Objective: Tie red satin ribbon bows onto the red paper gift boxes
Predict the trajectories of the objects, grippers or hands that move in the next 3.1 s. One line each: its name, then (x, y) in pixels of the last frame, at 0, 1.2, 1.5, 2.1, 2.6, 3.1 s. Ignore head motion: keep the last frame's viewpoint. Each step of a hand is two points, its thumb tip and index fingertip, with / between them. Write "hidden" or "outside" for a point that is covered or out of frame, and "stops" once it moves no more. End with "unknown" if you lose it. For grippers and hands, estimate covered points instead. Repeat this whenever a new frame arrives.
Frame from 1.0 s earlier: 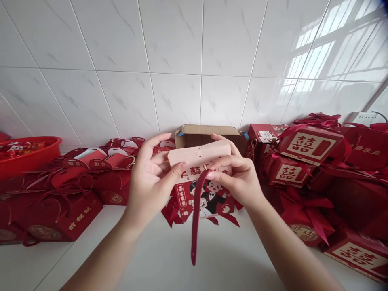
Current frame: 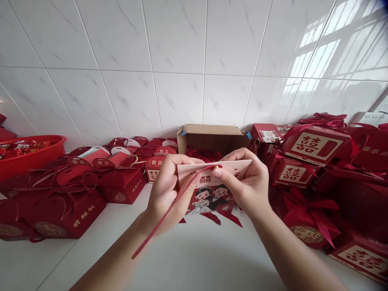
gift box with cartoon wedding couple: (211, 192) (206, 182) (206, 182) (203, 174) (210, 171) (215, 172)
dark red handle strap: (170, 208) (178, 178) (179, 180) (185, 199) (190, 211) (192, 204)
left hand: (201, 174)/(195, 166) (189, 170)/(196, 165) (192, 174)/(200, 172) (181, 185)/(202, 188) (194, 195)/(209, 183) (192, 186)/(201, 196)
right hand: (211, 169)/(229, 164) (201, 195)/(215, 197) (204, 194)/(220, 196) (203, 191)/(215, 197) (208, 193)/(221, 206) (211, 187)/(224, 201)

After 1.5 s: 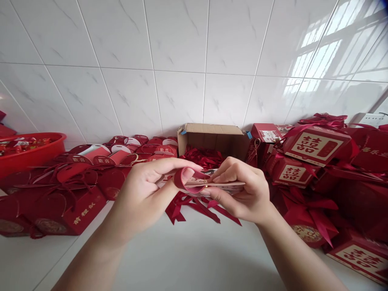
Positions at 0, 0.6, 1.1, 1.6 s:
gift box with cartoon wedding couple: (207, 180) (204, 173) (211, 169) (216, 170)
dark red handle strap: (180, 179) (186, 197) (191, 209) (193, 202)
left hand: (193, 172)/(201, 170) (182, 183)/(203, 186) (195, 193)/(210, 182) (193, 184)/(202, 195)
right hand: (204, 192)/(221, 194) (204, 189)/(216, 196) (209, 191)/(222, 204) (212, 186)/(225, 200)

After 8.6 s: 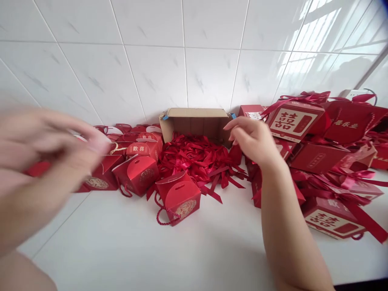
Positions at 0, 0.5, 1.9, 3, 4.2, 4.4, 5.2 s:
red satin ribbon: hidden hidden (262, 186) (229, 193) (223, 192) (224, 193) (218, 198)
right hand: (238, 132)/(226, 131) (188, 164)/(187, 157) (256, 144)/(251, 149) (200, 174)/(204, 179) (202, 175)/(204, 179) (200, 175)/(203, 178) (198, 174)/(201, 178)

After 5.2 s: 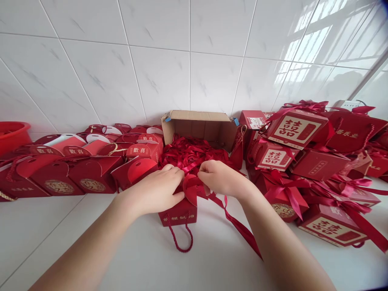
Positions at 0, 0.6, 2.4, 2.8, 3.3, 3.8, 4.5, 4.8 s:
red gift box with rope handle: (179, 205) (179, 205) (185, 199) (185, 197) (186, 201) stops
red satin ribbon: (225, 204) (223, 204) (267, 168) (206, 188) (192, 181) (188, 180) (181, 178) (191, 183)
left hand: (184, 190)/(179, 192) (184, 190)/(179, 191) (182, 188)/(178, 184) (173, 176)/(173, 178) (171, 178)/(175, 175) (173, 179)/(174, 182) (172, 178)/(163, 189) (162, 160)/(156, 170)
right hand: (203, 178)/(207, 182) (201, 183)/(206, 189) (360, 107)/(370, 102) (196, 159)/(203, 171) (185, 173)/(189, 183) unknown

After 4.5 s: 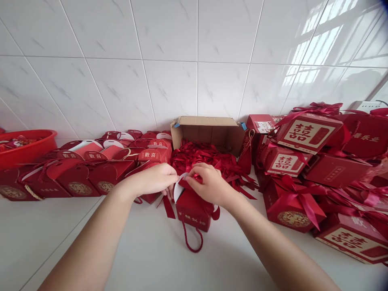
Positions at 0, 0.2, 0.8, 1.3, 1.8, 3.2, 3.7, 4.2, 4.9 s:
red gift box with rope handle: (195, 206) (196, 206) (193, 204) (192, 204) (192, 204) (192, 204) (191, 205) (182, 210) (196, 214)
red satin ribbon: (190, 182) (201, 187) (197, 191) (197, 185) (195, 185) (197, 185) (195, 185) (186, 185) (195, 190)
left hand: (182, 181)/(174, 191) (174, 163)/(168, 174) (172, 184)/(180, 174) (167, 189)/(159, 196) (170, 188)/(171, 179) (171, 168)/(148, 175) (154, 145)/(158, 153) (152, 132)/(149, 141) (171, 150)/(170, 129)
right hand: (188, 178)/(189, 183) (210, 171)/(211, 174) (209, 192)/(211, 188) (231, 187)/(231, 190) (222, 204)/(219, 188) (231, 185)/(239, 189) (236, 168)/(242, 179) (237, 134)/(212, 154) (232, 139)/(235, 126)

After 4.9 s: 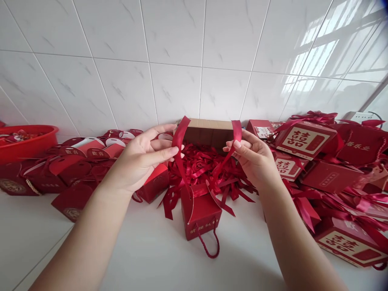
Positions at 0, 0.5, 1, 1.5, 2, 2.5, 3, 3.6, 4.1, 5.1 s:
red satin ribbon: (199, 188) (200, 189) (200, 191) (202, 192) (204, 189) (207, 156) (206, 161) (203, 172) (207, 170) (210, 203)
left hand: (179, 150)/(178, 130) (173, 144)/(173, 141) (180, 142)/(178, 140) (179, 139)/(178, 137) (170, 134)/(168, 133) (203, 160)/(191, 140) (208, 168)/(197, 166) (198, 158)/(196, 161) (183, 163)/(188, 155) (165, 205)/(165, 199)
right hand: (236, 142)/(238, 130) (237, 143)/(236, 147) (235, 141)/(232, 147) (238, 140)/(236, 142) (252, 133)/(252, 138) (214, 158)/(208, 159) (209, 166)/(204, 167) (219, 164)/(205, 170) (232, 165)/(226, 167) (265, 201)/(264, 183)

